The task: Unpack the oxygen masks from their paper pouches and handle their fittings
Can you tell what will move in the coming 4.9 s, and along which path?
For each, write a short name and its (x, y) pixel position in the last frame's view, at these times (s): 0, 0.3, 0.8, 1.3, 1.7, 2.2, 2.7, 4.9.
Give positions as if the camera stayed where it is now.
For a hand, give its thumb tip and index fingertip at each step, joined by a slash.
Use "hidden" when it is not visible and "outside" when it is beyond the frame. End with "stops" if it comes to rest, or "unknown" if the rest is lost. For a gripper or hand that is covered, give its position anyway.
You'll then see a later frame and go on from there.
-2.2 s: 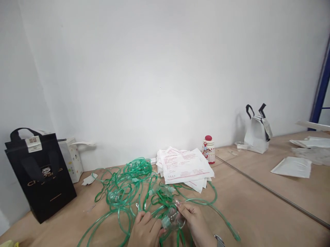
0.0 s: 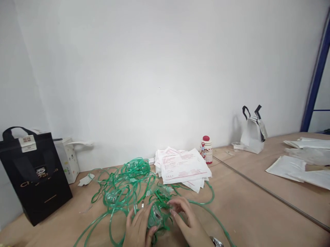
clear green oxygen mask with tubing: (155, 217) (156, 216) (159, 217) (156, 215) (157, 218) (159, 219) (150, 212) (156, 220)
left hand: (154, 225)/(153, 205) (149, 220)/(153, 205) (154, 224)/(154, 205) (151, 224)/(151, 207) (153, 225)/(152, 205) (155, 228)/(157, 209) (145, 217)/(145, 201) (153, 229)/(149, 205)
right hand: (172, 210)/(168, 207) (160, 240)/(159, 229) (159, 237)/(157, 238) (164, 231)/(163, 218) (164, 228)/(168, 232) (168, 229)/(165, 235) (160, 236)/(167, 245) unknown

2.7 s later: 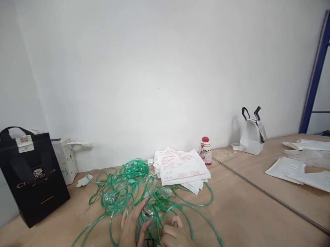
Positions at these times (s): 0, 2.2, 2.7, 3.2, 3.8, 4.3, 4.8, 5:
clear green oxygen mask with tubing: (148, 214) (154, 222) (149, 219) (146, 215) (155, 220) (148, 217) (155, 219) (156, 220)
left hand: (143, 219)/(144, 203) (151, 232)/(147, 207) (145, 227)/(143, 206) (139, 225)/(139, 206) (151, 231)/(151, 213) (142, 219)/(138, 208) (147, 227)/(146, 212) (151, 228)/(151, 212)

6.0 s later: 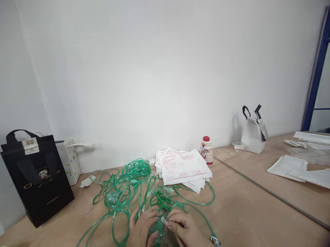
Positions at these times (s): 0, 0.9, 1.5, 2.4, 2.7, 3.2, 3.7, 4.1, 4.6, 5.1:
clear green oxygen mask with tubing: (164, 226) (165, 226) (166, 226) (163, 229) (163, 228) (163, 224) (164, 226) (168, 224) (174, 202) (172, 200)
clear green oxygen mask with tubing: (156, 225) (157, 223) (157, 223) (158, 222) (158, 222) (156, 221) (158, 217) (159, 219) (155, 221) (160, 218)
left hand: (157, 232)/(158, 220) (148, 220)/(150, 226) (148, 219)/(151, 218) (155, 227)/(157, 236) (151, 224)/(155, 232) (145, 215)/(148, 225) (162, 232)/(162, 225) (151, 225)/(153, 230) (139, 215)/(144, 215) (144, 215)/(144, 198)
right hand: (168, 222)/(167, 233) (172, 213)/(176, 227) (173, 212)/(175, 225) (167, 226)/(170, 237) (167, 222)/(170, 233) (169, 217)/(171, 226) (169, 223)/(166, 234) (172, 217)/(171, 227) (179, 193)/(181, 200) (180, 192)/(180, 198)

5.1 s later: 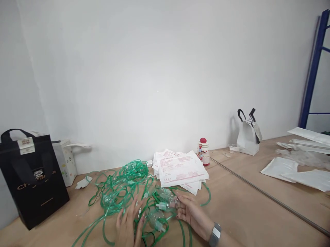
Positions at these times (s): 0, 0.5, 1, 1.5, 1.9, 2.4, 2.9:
clear green oxygen mask with tubing: (168, 201) (162, 194) stops
clear green oxygen mask with tubing: (156, 219) (160, 225) (160, 222) (162, 223) (162, 224) (163, 221) (161, 219)
left hand: (139, 216)/(140, 199) (157, 238)/(157, 220) (154, 231)/(157, 226) (159, 233)/(159, 229) (159, 233)/(160, 227) (160, 235)/(162, 228) (156, 230)/(157, 212)
right hand: (176, 193)/(176, 198) (168, 213)/(164, 211) (167, 215)/(161, 203) (169, 218)/(160, 207) (170, 219)/(160, 204) (168, 216)/(163, 207) (169, 215)/(162, 204)

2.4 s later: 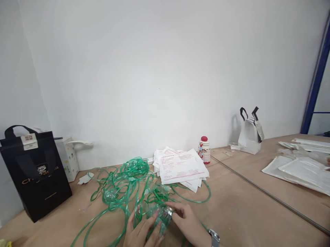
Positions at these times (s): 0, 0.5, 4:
left hand: (160, 230)/(162, 224) (157, 225)/(157, 209) (158, 242)/(162, 228)
right hand: (168, 212)/(163, 203) (169, 211)/(162, 201) (151, 217)/(144, 212)

